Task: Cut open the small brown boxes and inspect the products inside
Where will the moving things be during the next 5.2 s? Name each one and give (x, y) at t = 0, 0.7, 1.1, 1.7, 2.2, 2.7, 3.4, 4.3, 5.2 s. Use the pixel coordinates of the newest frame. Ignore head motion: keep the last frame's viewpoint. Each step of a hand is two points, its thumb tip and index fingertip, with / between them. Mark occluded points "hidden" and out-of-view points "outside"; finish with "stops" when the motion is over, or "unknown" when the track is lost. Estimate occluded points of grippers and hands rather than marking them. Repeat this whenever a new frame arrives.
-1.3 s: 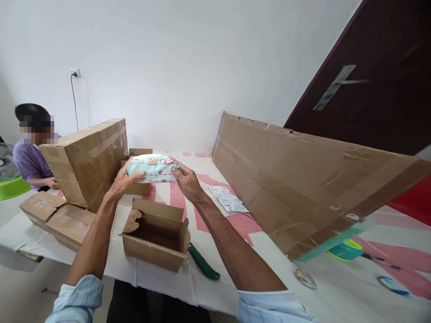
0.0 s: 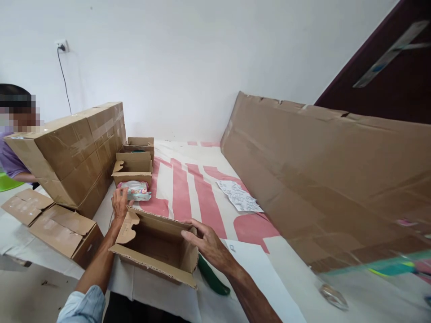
small brown cardboard box: (158, 247) (161, 245) (156, 206) (124, 183) (128, 177) (130, 174) (133, 171) stops
white and teal wipes pack: (135, 190) (139, 175) (154, 166) stops
green utility knife: (212, 277) (212, 277) (212, 277) (212, 277) (203, 264) (202, 261) (202, 264) (203, 269) (213, 281)
small brown cardboard box: (67, 234) (67, 234) (67, 234) (67, 234) (67, 234) (67, 234) (70, 235) (132, 253) (154, 262)
left hand: (130, 200)/(128, 187) (138, 181)/(135, 172) (126, 218)/(125, 217) (133, 196)/(125, 199) (135, 187)/(127, 191) unknown
right hand: (181, 230)/(177, 226) (187, 230)/(181, 227) (183, 198)/(180, 199) (167, 198)/(166, 195) (204, 271)/(204, 261) (205, 269)/(203, 261) (204, 271)/(204, 265) (204, 279)/(206, 267) (198, 267)/(196, 255)

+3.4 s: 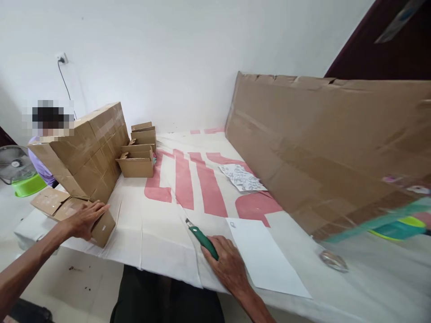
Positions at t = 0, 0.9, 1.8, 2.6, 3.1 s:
green utility knife: (202, 239) (204, 244) (214, 253) stops
small brown cardboard box: (88, 222) (136, 233) (147, 237) (136, 246) (142, 230)
small white label sticker: hidden hidden (130, 242) (153, 215) (173, 191)
left hand: (92, 240)/(111, 207) (114, 255)/(114, 215) (145, 265)/(131, 223) (159, 258)/(144, 218) (140, 249)/(130, 215)
right hand: (204, 244)/(205, 240) (205, 251)/(208, 243) (190, 234)/(191, 227) (144, 234)/(146, 243) (180, 194)/(187, 202)

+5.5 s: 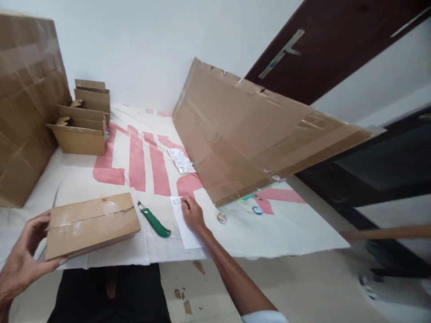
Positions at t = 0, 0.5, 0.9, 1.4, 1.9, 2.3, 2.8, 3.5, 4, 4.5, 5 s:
green utility knife: (154, 221) (154, 221) (156, 228) (158, 220) (144, 214) (92, 232) (87, 232) (123, 213) (154, 229) hidden hidden
small brown cardboard box: (92, 225) (104, 227) (105, 227) (105, 233) (107, 233) (107, 238) (108, 238) (104, 230) (103, 227) (99, 228) (101, 237)
left hand: (66, 249)/(54, 220) (66, 267)/(60, 226) (67, 269)/(61, 225) (64, 277)/(60, 231) (67, 279)/(61, 232) (68, 282)/(62, 235) (69, 282)/(63, 235) (67, 273)/(58, 228) (64, 277)/(57, 214) (41, 267)/(55, 219) (68, 287)/(56, 215)
right hand: (185, 203)/(181, 202) (161, 230)/(162, 225) (151, 235)/(154, 227) (160, 226)/(157, 222) (146, 219)/(144, 216) (89, 236)/(89, 237) (81, 236)/(84, 239) (122, 213)/(134, 217) (153, 229)/(150, 223) (131, 249)/(126, 257) (123, 236)/(127, 222)

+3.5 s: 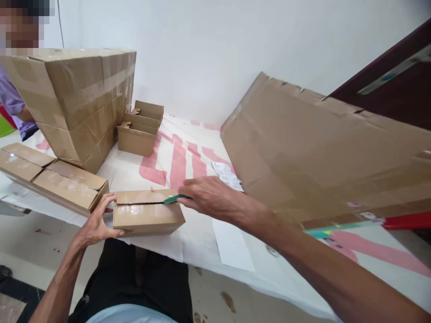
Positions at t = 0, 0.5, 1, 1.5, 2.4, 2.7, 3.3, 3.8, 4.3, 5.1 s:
green utility knife: (175, 198) (192, 226) hidden hidden (197, 236) stops
small brown cardboard box: (147, 212) (148, 209) (147, 208) (146, 216) (152, 218) (153, 217) (154, 222) (151, 213) stops
purple product pack: hidden (160, 212) (160, 212) (160, 212) (150, 221) (147, 222) hidden (173, 140) (152, 157) (151, 160)
left hand: (124, 231)/(120, 198) (122, 233)/(122, 187) (116, 216)/(119, 190) (129, 238)/(122, 187) (130, 240)/(122, 189) (130, 240)/(122, 189) (133, 229)/(119, 181) (148, 161)/(142, 131) (143, 162)/(137, 159) (139, 163)/(137, 163)
right hand: (177, 196)/(185, 203) (192, 224)/(189, 220) (180, 228)/(175, 232) (171, 218)/(175, 208) (156, 225)/(162, 216) (158, 213)/(160, 220) (193, 182)/(201, 192) (189, 158)/(177, 137) (163, 156)/(155, 149) (161, 156)/(154, 157)

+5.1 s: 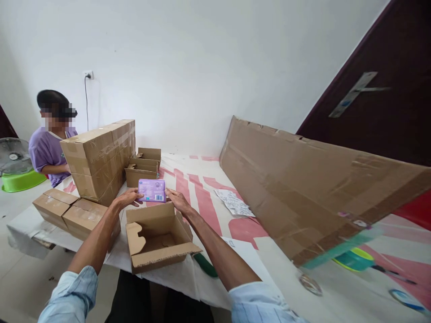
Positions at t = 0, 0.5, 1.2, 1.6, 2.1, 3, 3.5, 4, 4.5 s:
green utility knife: (205, 266) (205, 266) (205, 266) (205, 266) (205, 266) (196, 242) (197, 240) (196, 241) (200, 255)
small brown cardboard box: (159, 238) (159, 238) (159, 238) (162, 240) (145, 195) (147, 169) stops
small brown cardboard box: (88, 220) (88, 220) (88, 220) (88, 220) (88, 220) (88, 220) (88, 220) (121, 229) (158, 240)
purple product pack: (152, 190) (153, 173) (145, 182) (146, 188) hidden hidden hidden hidden hidden
left hand: (147, 195)/(146, 196) (145, 179)/(147, 172) (140, 190)/(144, 175) (147, 191)/(147, 184) (135, 182)/(134, 184) (152, 183)/(148, 186) (156, 189)/(159, 176) unknown
right hand: (162, 188)/(159, 190) (169, 174)/(163, 169) (166, 202)/(163, 192) (176, 212)/(181, 214) (161, 182)/(164, 186) (197, 249)/(196, 242) (196, 248)/(197, 243) (197, 247)/(197, 243) (197, 257)/(198, 251)

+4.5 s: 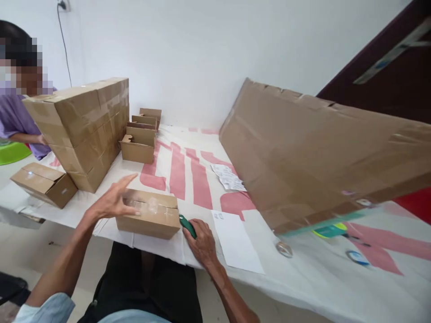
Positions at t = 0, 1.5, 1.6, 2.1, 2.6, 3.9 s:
green utility knife: (188, 226) (157, 245) (157, 245) (157, 245) (157, 245) (124, 206)
small brown cardboard box: (149, 214) (149, 210) (141, 213) (141, 218) (150, 210) (143, 218)
left hand: (142, 217)/(140, 178) (137, 237)/(129, 209) (139, 237)/(130, 207) (144, 237)/(132, 209) (133, 236)/(126, 205) (122, 233)/(114, 208)
right hand: (185, 228)/(186, 222) (151, 200)/(144, 199) (136, 204)/(130, 205) (136, 208)/(133, 210) (167, 197)/(164, 195) (128, 204)/(130, 208)

